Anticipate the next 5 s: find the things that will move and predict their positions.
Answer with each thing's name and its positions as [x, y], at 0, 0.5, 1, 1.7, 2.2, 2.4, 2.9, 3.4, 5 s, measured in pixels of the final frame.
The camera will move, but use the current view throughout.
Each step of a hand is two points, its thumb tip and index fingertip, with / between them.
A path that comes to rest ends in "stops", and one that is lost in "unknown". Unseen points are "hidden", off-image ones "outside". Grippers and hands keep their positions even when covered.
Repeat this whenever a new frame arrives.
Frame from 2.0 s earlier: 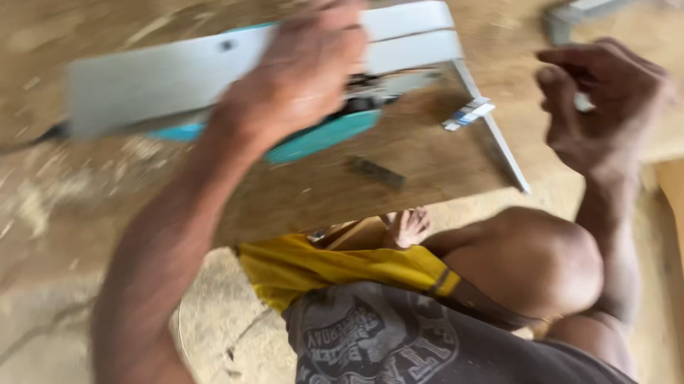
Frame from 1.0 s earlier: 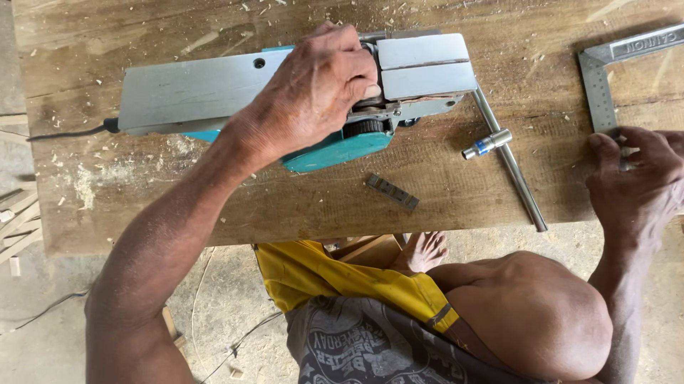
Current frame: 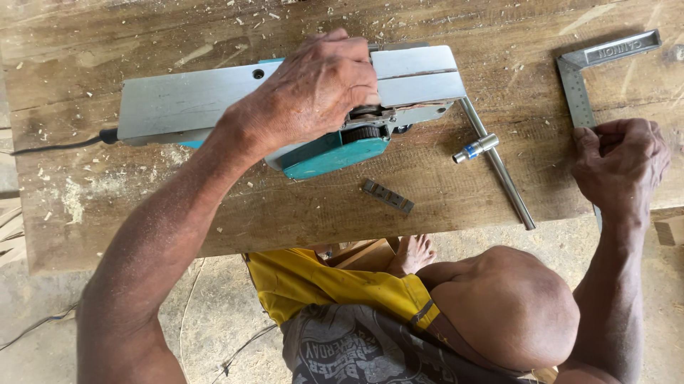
steel try square: [580, 112] [599, 127] [603, 147] [611, 208] [483, 98] [341, 62] [304, 63] [318, 58] hidden
left hand: [370, 98]/[367, 100] [376, 95]/[368, 100] [363, 91]/[350, 102] [372, 101]/[365, 107] unknown
right hand: [587, 142]/[599, 144] [594, 140]/[607, 146] [595, 154]/[594, 158] [615, 207]/[629, 216] [573, 99]/[580, 97] [447, 34]/[458, 35] [382, 37]/[384, 45] [402, 34]/[399, 24] [408, 125]/[414, 122]

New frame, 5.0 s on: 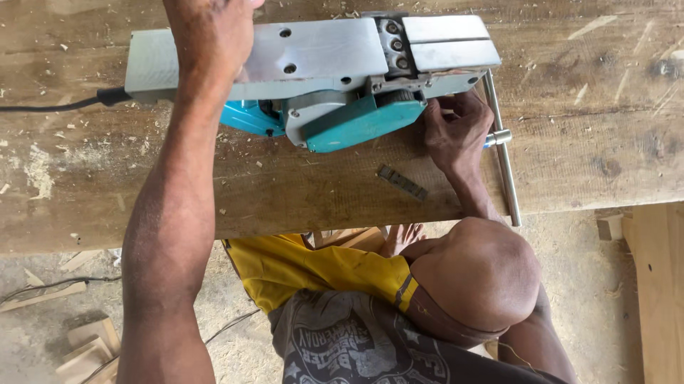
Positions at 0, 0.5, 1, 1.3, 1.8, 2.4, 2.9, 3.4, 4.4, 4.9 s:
steel try square: hidden hidden hidden outside outside [372, 1] [378, 1] [377, 4] stops
right hand: [427, 95]/[432, 93] [443, 59]/[433, 60] [465, 54]/[428, 58] [448, 56]/[415, 82] [440, 81]/[427, 101] [440, 87]/[429, 108] [499, 85]/[499, 65] [394, 132]/[408, 100] [400, 129]/[412, 98] [398, 126]/[401, 101]

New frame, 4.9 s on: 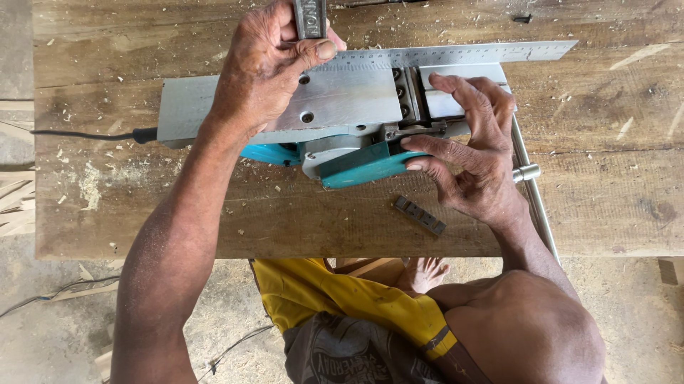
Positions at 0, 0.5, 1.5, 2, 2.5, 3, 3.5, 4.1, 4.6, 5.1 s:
steel try square: [391, 57] [391, 57] [393, 57] [393, 56] [395, 55] [536, 36] [574, 112] [559, 125] stops
left hand: [329, 44]/[326, 34] [328, 47]/[326, 38] [331, 45]/[328, 34] [331, 45]/[329, 36] [334, 48]/[331, 33] [368, 49]/[371, 60] [399, 62]/[396, 65] [400, 61]/[397, 68] [399, 64]/[395, 76] [404, 64]/[399, 72]
right hand: [404, 169]/[408, 146] [404, 169]/[405, 147] [483, 50]/[490, 29] [476, 49]/[475, 46] [481, 47]/[481, 46] [603, 89]/[608, 82] [622, 164]/[619, 156] [476, 127]/[469, 130] [421, 125]/[416, 121] [423, 125]/[417, 119]

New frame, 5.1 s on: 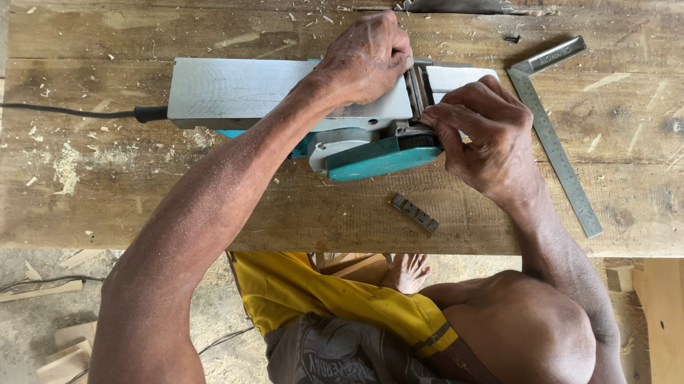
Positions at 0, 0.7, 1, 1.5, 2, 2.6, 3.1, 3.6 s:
left hand: [407, 60]/[402, 68] [404, 60]/[401, 72] [405, 61]/[402, 72] [412, 67]/[403, 72] [419, 72]/[407, 70] [409, 95]/[394, 92] [397, 74]/[395, 77] [412, 73]/[414, 76]
right hand: [433, 116]/[429, 109] [434, 116]/[431, 109] [432, 117]/[430, 110] [432, 116]/[430, 110] [437, 113]/[433, 109] [435, 96]/[432, 97] [428, 106]/[435, 115] [430, 104]/[432, 109]

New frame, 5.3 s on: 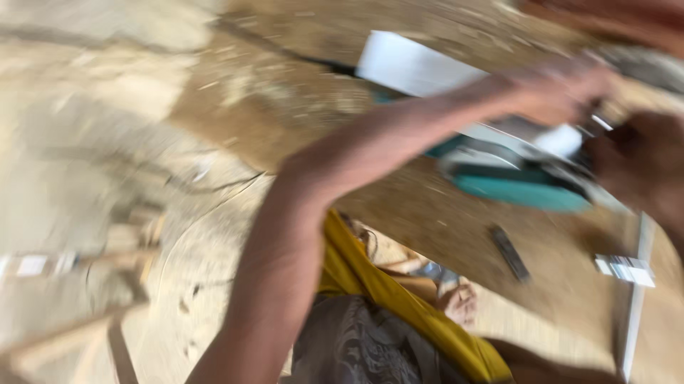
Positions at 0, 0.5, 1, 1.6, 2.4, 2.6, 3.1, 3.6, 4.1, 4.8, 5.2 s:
steel try square: outside outside outside outside outside outside outside [662, 159] [669, 155] [657, 151] [660, 151]
right hand: [554, 137]/[554, 147] [538, 151]/[538, 160] outside outside outside outside outside [628, 144]/[629, 147] [680, 150]/[671, 147] [576, 252]/[601, 233] [578, 251]/[601, 232]

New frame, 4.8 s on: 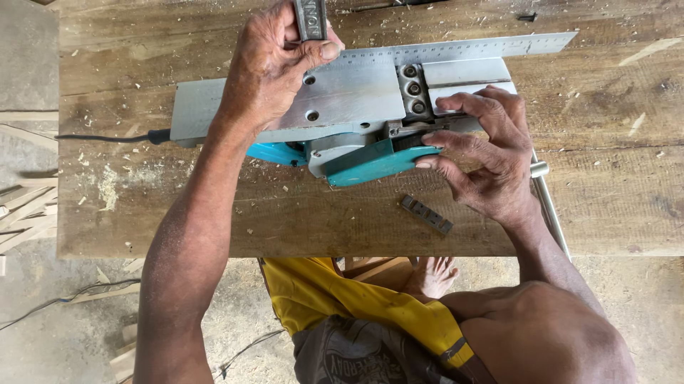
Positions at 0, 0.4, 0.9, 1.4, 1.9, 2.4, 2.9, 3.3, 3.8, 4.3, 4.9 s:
right hand: [418, 169]/[427, 142] [420, 167]/[424, 141] [416, 164]/[417, 142] [415, 165]/[411, 143] [416, 164]/[409, 143] [418, 162]/[409, 143] [474, 48]/[470, 31] [472, 43]/[470, 42] [475, 42]/[468, 43] stops

